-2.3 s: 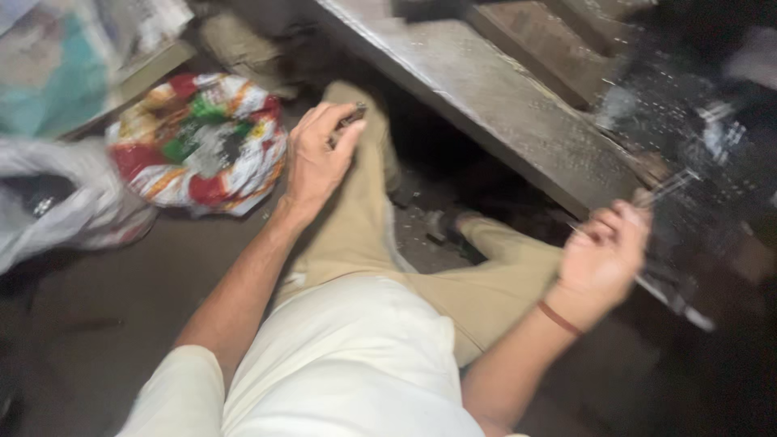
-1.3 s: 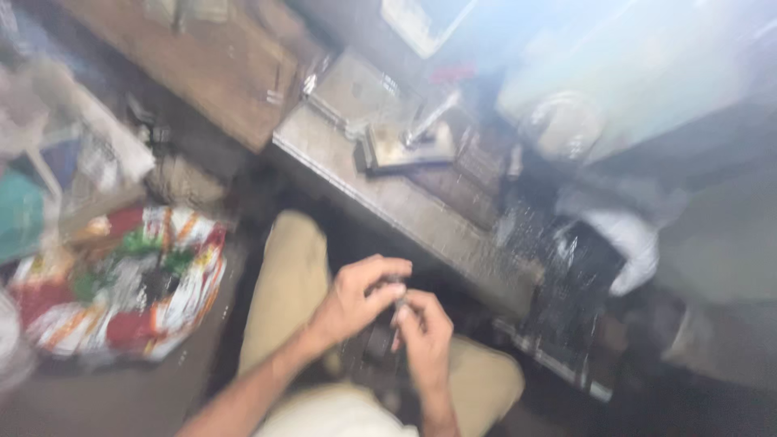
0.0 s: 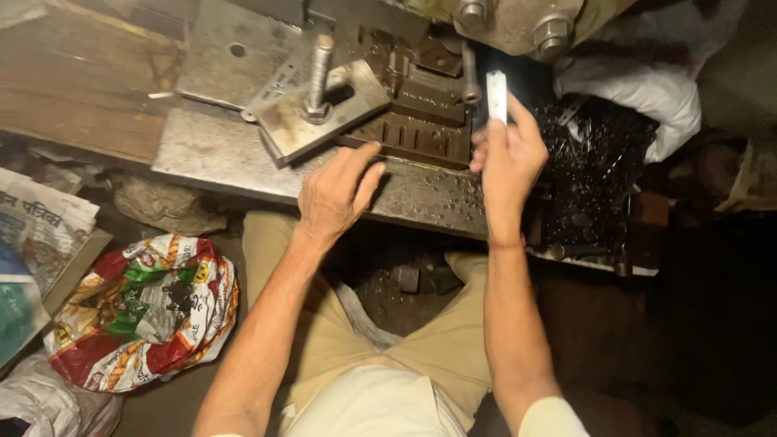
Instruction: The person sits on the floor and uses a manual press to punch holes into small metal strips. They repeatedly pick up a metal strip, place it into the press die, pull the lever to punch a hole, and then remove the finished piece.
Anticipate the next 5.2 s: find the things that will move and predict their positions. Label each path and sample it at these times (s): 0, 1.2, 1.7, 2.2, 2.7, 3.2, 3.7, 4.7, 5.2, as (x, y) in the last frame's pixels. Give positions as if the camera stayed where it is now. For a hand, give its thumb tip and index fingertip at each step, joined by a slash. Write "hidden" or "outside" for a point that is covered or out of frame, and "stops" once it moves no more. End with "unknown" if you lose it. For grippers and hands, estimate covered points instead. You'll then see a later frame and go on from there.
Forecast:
perforated metal strip: (497, 100) (444, 101) hidden hidden hidden hidden hidden hidden hidden
narrow punched metal strip: hidden (417, 114) (417, 114) (417, 114) (417, 114) (417, 114) (417, 114) (393, 194) hidden
left hand: (382, 166)/(374, 145) (394, 148)/(381, 111) (394, 147)/(388, 115) (393, 144)/(386, 112) (387, 141)/(383, 114) (389, 145)/(388, 121) (391, 140)/(390, 116) (382, 206)/(383, 196) (196, 292)/(187, 285)
right hand: (494, 121)/(504, 94) (471, 119)/(483, 113) (455, 74)/(460, 79) (443, 66)/(461, 72) (452, 80)/(472, 85) (435, 108)/(444, 108) (446, 90)/(451, 98) (496, 187)/(514, 171) (506, 161)/(517, 150)

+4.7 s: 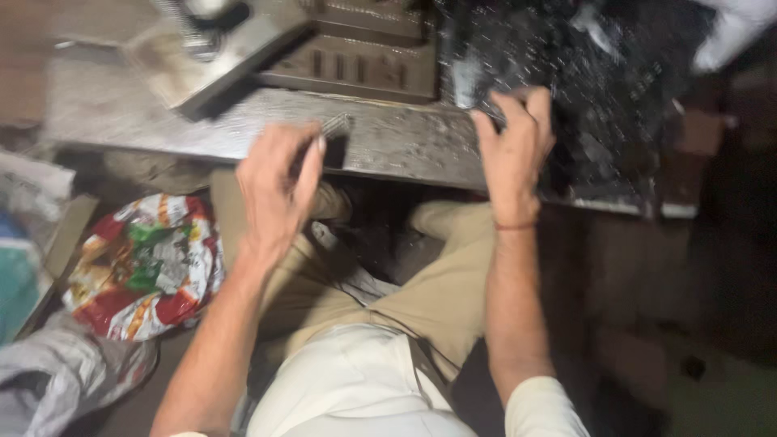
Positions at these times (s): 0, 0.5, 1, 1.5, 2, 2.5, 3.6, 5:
perforated metal strip: hidden hidden hidden hidden hidden (460, 194) (417, 191) outside
left hand: (318, 143)/(316, 131) (185, 251)/(178, 245) unknown
right hand: (476, 116)/(495, 92) (493, 83)/(506, 66) (448, 24)/(455, 16) (475, 4)/outside (450, 169)/(449, 164) (486, 203)/(485, 200) (431, 205)/(437, 184) (437, 12)/(446, 16)

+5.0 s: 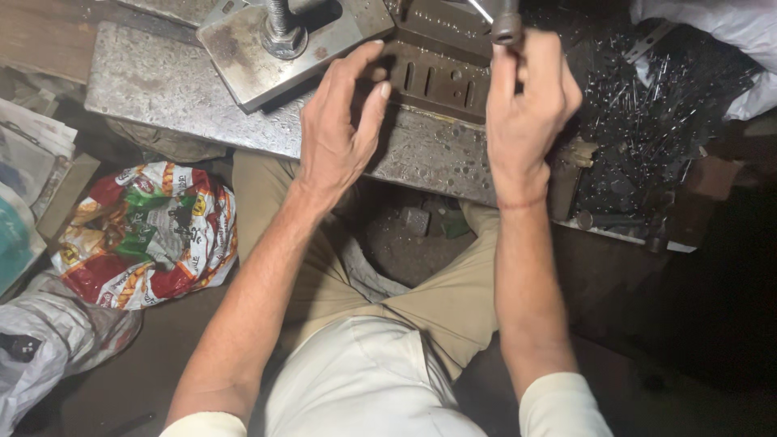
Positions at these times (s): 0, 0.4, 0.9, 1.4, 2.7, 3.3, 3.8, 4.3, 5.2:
perforated metal strip: (481, 11) (449, 61) (431, 96) (470, 16) hidden hidden hidden hidden hidden
left hand: (390, 89)/(377, 47) (397, 105)/(388, 63) (401, 113)/(390, 67) (398, 110)/(389, 71) (397, 103)/(414, 74) (227, 217)/(219, 204) (135, 231)/(127, 223) (320, 231)/(309, 193) (371, 87)/(366, 69)
right hand: (501, 37)/(511, 44) (471, 83)/(475, 78) (470, 109)/(482, 92) (487, 12)/(494, 12) (533, 151)/(548, 147) (533, 140)/(535, 131) (608, 133)/(595, 121) (431, 223)/(439, 211) outside/(523, 1)

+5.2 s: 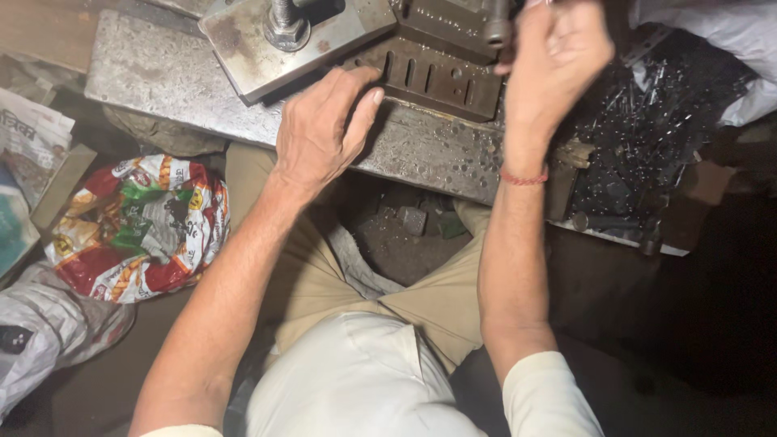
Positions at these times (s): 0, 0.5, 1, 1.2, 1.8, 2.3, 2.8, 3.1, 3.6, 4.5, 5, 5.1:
perforated metal strip: hidden hidden hidden (515, 58) (456, 77) (405, 94) (461, 49) outside hidden hidden hidden hidden
narrow punched metal strip: hidden hidden hidden hidden hidden hidden (416, 88) (416, 88) (416, 88) (418, 94) (402, 108) (400, 99)
left hand: (377, 93)/(372, 74) (375, 92)/(369, 71) (365, 97)/(358, 77) (364, 93)/(360, 71) (366, 97)/(363, 76) (381, 118)/(379, 91) (390, 121)/(372, 65) (386, 116)/(375, 71) (381, 111)/(371, 70) (389, 123)/(400, 89) (391, 123)/(397, 109) (390, 119)/(395, 104)
right hand: (539, 4)/(535, 7) (507, 17)/(503, 6) (507, 39)/(510, 11) (508, 62)/(517, 29) (487, 24)/(487, 10) (428, 119)/(422, 102) (490, 72)/(505, 67) (493, 3)/(506, 12) outside/(486, 2) (422, 112)/(435, 101) (516, 123)/(536, 119) (515, 121)/(534, 125)

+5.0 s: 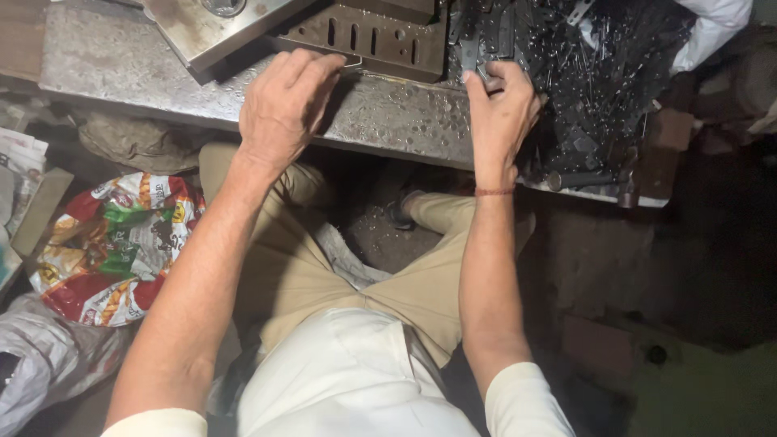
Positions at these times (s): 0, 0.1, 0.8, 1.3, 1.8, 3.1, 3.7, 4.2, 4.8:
narrow punched metal strip: (347, 64) (343, 54) (174, 165) hidden hidden hidden hidden hidden hidden
perforated metal strip: (470, 58) (473, 51) (505, 42) (496, 77) (322, 194) outside (332, 71) outside hidden
left hand: (335, 77)/(336, 59) (332, 72)/(331, 53) (177, 185)/(176, 172) (122, 233)/(89, 228) (318, 195)/(323, 181) (286, 60)/(275, 42) (301, 79)/(295, 61) (309, 73)/(292, 35) (305, 69)/(291, 40)
right hand: (468, 72)/(488, 64) (469, 72)/(488, 72) (510, 67)/(511, 67) (487, 110)/(499, 105) (341, 215)/(341, 196) outside (353, 90)/(356, 68) outside outside

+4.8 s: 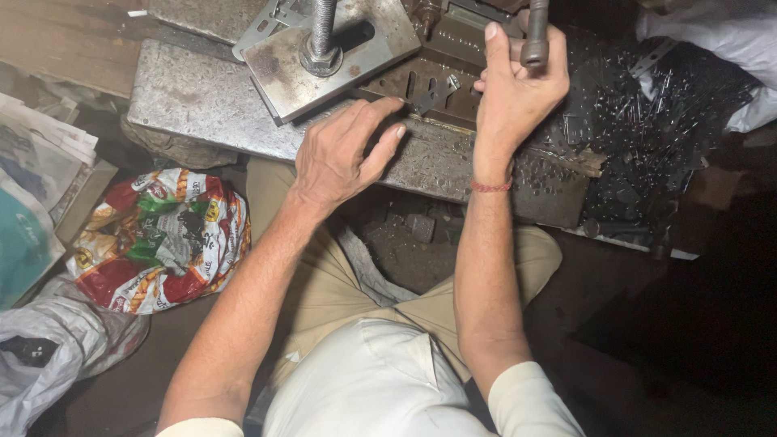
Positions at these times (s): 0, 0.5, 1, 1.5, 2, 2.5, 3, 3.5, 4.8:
narrow punched metal strip: (437, 95) (437, 95) (440, 99) (259, 218) hidden hidden hidden hidden hidden
perforated metal strip: hidden hidden hidden hidden (458, 217) (424, 227) (554, 65) (501, 85) (431, 148)
left hand: (401, 129)/(395, 102) (397, 124)/(393, 103) (408, 125)/(426, 106) (241, 239)/(237, 228) (198, 240)/(178, 222) (416, 231)/(415, 198) (404, 134)/(396, 92) (393, 129)/(382, 87) (400, 160)/(407, 141)
right hand: (493, 26)/(519, 16) (491, 15)/(536, 15) (536, 176)/(550, 171) (534, 152)/(548, 159) (464, 229)/(474, 232) (429, 254)/(434, 231) (546, 95)/(563, 68) (512, 113)/(514, 89) (436, 159)/(450, 137)

